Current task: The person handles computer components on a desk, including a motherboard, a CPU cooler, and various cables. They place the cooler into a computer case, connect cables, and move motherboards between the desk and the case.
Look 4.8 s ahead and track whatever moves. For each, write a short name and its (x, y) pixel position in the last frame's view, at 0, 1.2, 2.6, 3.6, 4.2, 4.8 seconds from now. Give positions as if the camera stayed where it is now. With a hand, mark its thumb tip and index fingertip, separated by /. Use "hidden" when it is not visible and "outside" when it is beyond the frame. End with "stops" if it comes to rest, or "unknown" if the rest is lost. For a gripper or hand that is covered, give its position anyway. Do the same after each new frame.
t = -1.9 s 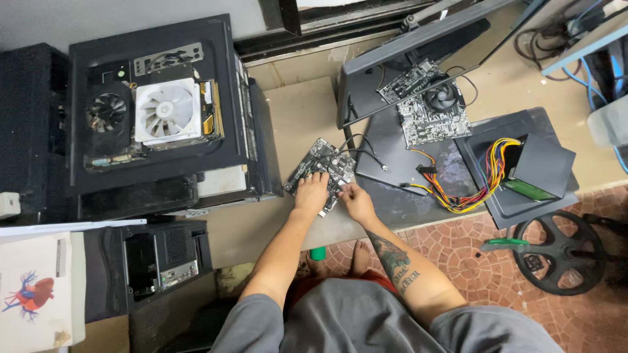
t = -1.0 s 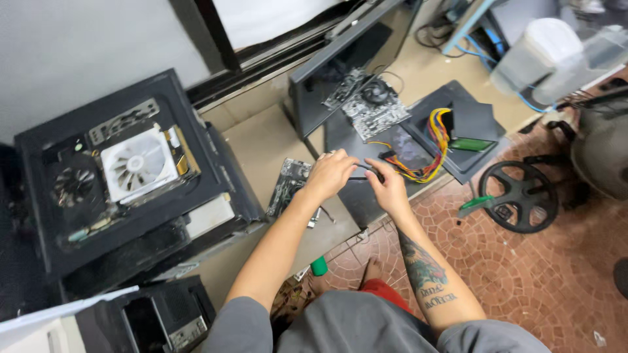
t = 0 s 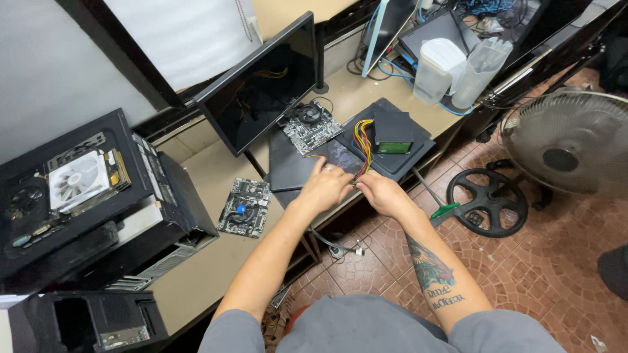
black cable: (354, 183) (397, 179) (402, 173) (382, 169) (379, 172) (373, 167)
left hand: (349, 188)/(349, 179) (396, 183)/(405, 158) (395, 167)/(403, 174) (386, 173)/(386, 162) (383, 180)/(387, 174) (380, 179)/(385, 159)
right hand: (359, 187)/(359, 184) (409, 177)/(404, 186) (428, 160)/(422, 164) (393, 179)/(392, 165) (389, 176)/(394, 166) (385, 167)/(384, 160)

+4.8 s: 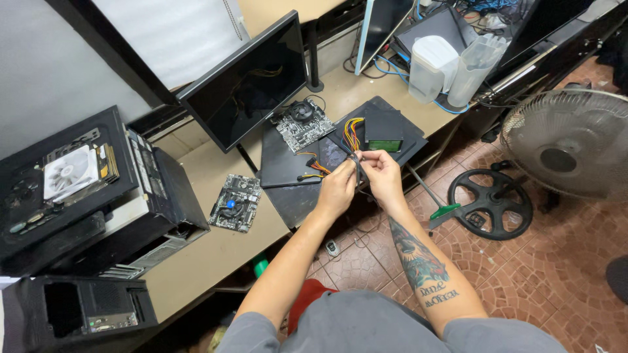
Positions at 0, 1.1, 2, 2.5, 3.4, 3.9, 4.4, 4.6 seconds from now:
black cable: (356, 163) (340, 163) (324, 151) (337, 145) (350, 150) (340, 127) (344, 128) (339, 132)
left hand: (353, 173)/(357, 153) (336, 163)/(337, 154) (315, 146)/(318, 137) (338, 137)/(346, 132) (340, 164)/(343, 165) (343, 136)/(351, 124) (332, 121)/(344, 121) (327, 122)/(338, 127)
right hand: (361, 162)/(362, 155) (341, 176)/(346, 147) (329, 165)/(330, 155) (341, 158)/(339, 157) (355, 145)/(357, 141) (338, 130)/(342, 123) (338, 140)/(346, 135) (343, 145)/(351, 141)

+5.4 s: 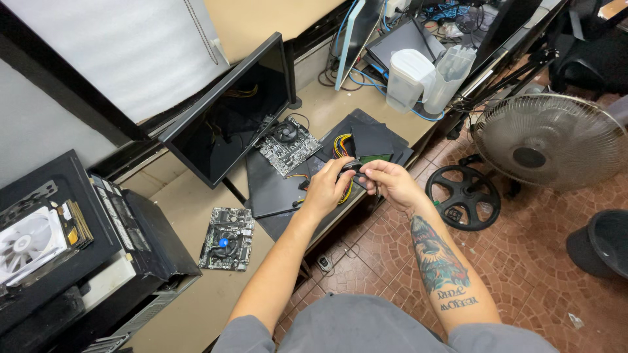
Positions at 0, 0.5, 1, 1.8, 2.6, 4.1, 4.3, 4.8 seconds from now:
black cable: (353, 169) (350, 173) (350, 180) (351, 166) (348, 164) (342, 159) (342, 156) (358, 163)
left hand: (352, 173)/(350, 158) (346, 170)/(348, 165) (350, 169)/(359, 173) (345, 158)/(352, 154) (346, 164)/(346, 159) (338, 161)/(335, 158) (340, 157)/(337, 152) (352, 169)/(354, 163)
right hand: (370, 171)/(364, 170) (355, 182)/(354, 171) (357, 176)/(350, 164) (351, 166)/(353, 155) (353, 161)/(354, 157) (348, 162)/(352, 160) (351, 152)/(361, 151) (363, 159)/(370, 151)

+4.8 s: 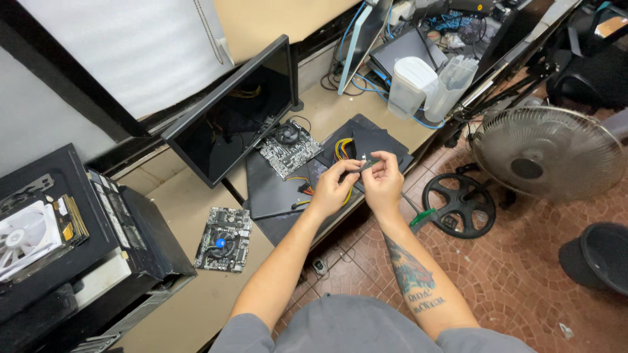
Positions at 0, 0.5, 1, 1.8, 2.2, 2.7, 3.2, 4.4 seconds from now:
black cable: (361, 167) (340, 160) (341, 160) (354, 175) (350, 180) (343, 175) (328, 173) (354, 173)
left hand: (354, 173)/(356, 167) (330, 156)/(334, 149) (328, 155)/(332, 149) (344, 169)/(350, 164) (338, 176)/(344, 173) (339, 183)/(335, 170) (325, 173)/(317, 166) (358, 178)/(350, 167)
right hand: (366, 163)/(373, 156) (375, 167)/(385, 163) (361, 170)/(358, 160) (369, 160)/(362, 153) (381, 151)/(376, 155) (385, 154)/(380, 155) (348, 180)/(344, 170) (372, 175)/(366, 169)

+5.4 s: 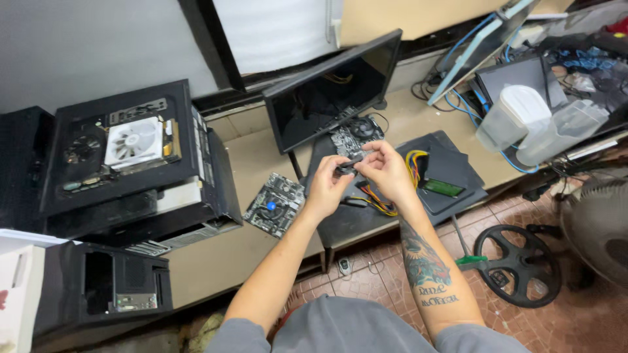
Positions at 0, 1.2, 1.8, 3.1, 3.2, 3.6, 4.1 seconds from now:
black cable: (347, 167) (266, 140) (255, 141) outside outside outside outside
left hand: (351, 174)/(348, 160) (271, 154)/(266, 133) (260, 155)/(249, 135) outside outside outside outside
right hand: (358, 167)/(364, 149) (284, 138)/(285, 132) (274, 144)/(272, 127) (17, 196)/outside outside outside outside

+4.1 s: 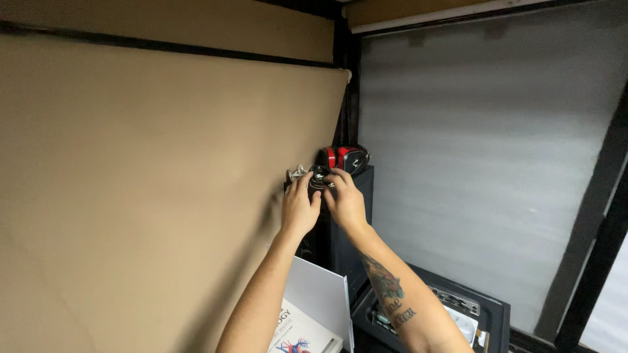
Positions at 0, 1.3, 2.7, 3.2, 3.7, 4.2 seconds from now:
left hand: (318, 193)/(310, 173) (406, 217)/(393, 180) outside outside outside outside
right hand: (324, 189)/(327, 177) (413, 219)/(430, 188) outside outside outside outside

